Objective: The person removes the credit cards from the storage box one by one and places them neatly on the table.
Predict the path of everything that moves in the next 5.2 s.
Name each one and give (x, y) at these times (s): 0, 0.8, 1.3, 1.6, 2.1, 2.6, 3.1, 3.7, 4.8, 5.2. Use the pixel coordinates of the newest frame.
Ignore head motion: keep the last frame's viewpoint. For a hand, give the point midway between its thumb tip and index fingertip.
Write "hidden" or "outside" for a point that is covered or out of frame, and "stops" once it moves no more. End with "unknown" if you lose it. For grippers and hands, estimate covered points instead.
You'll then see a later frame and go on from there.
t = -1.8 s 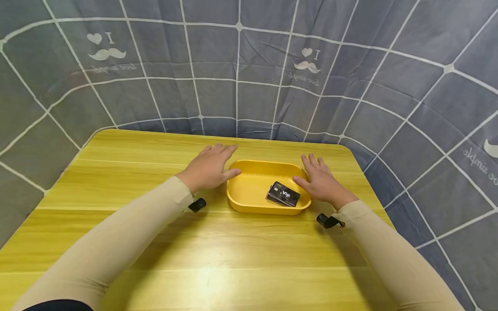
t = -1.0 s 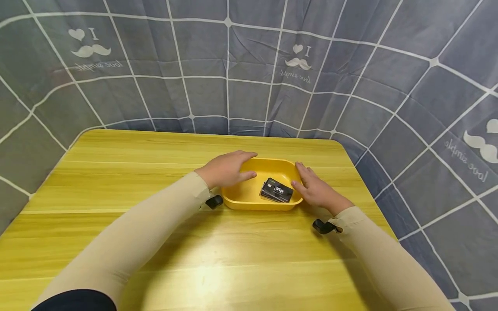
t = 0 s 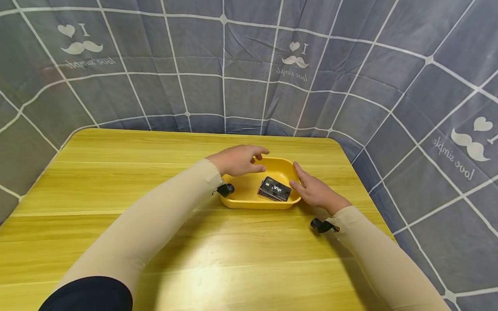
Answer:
black VIP card: (275, 188) (275, 188) (276, 188) (276, 188) (276, 187) (276, 185) (274, 177) (260, 169) (196, 160) (172, 161)
left hand: (265, 162) (266, 178) (265, 184) (265, 185) (265, 183) (266, 181) (263, 174) (248, 166) (182, 158) (159, 161)

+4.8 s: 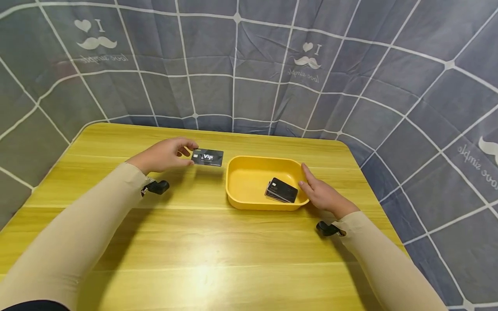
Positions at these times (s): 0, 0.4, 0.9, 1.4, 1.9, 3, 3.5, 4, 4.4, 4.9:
black VIP card: (207, 157) (183, 159) (165, 163) (154, 166) (147, 166) (151, 169) (152, 169) (151, 162) (151, 157) (149, 156)
left hand: (193, 156) (170, 158) (152, 162) (139, 165) (133, 165) (137, 168) (136, 168) (137, 161) (138, 156) (165, 141)

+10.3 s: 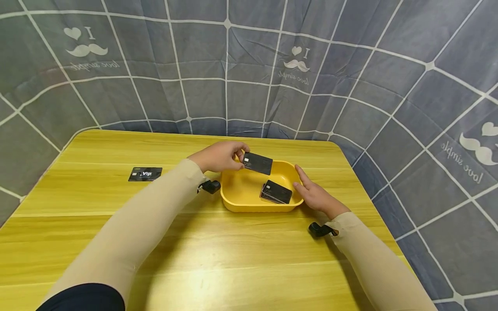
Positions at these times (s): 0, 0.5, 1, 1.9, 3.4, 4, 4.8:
plain black chip card: (258, 163) (232, 156) (202, 159) (180, 172) (176, 168) (178, 168) (185, 171)
left hand: (244, 160) (217, 154) (187, 158) (166, 172) (163, 168) (165, 165) (216, 154)

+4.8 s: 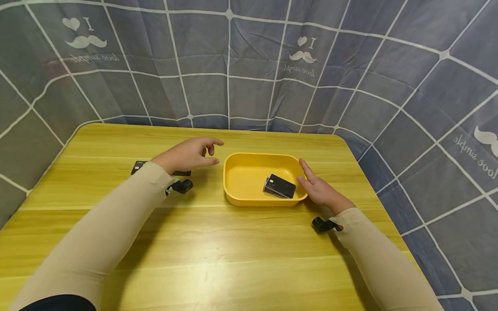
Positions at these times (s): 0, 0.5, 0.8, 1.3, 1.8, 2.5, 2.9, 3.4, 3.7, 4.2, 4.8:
left hand: (218, 153) (246, 159) (263, 164) (274, 173) (275, 184) stops

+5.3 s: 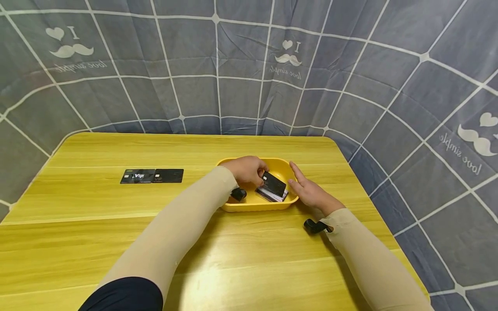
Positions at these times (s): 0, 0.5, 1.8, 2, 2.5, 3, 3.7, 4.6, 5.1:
plain black chip card: (273, 183) (270, 179) (222, 152) (212, 153) (195, 161) (198, 174) (197, 179) stops
left hand: (263, 180) (259, 175) (207, 152) (199, 154) (183, 160) (186, 173) (185, 178) stops

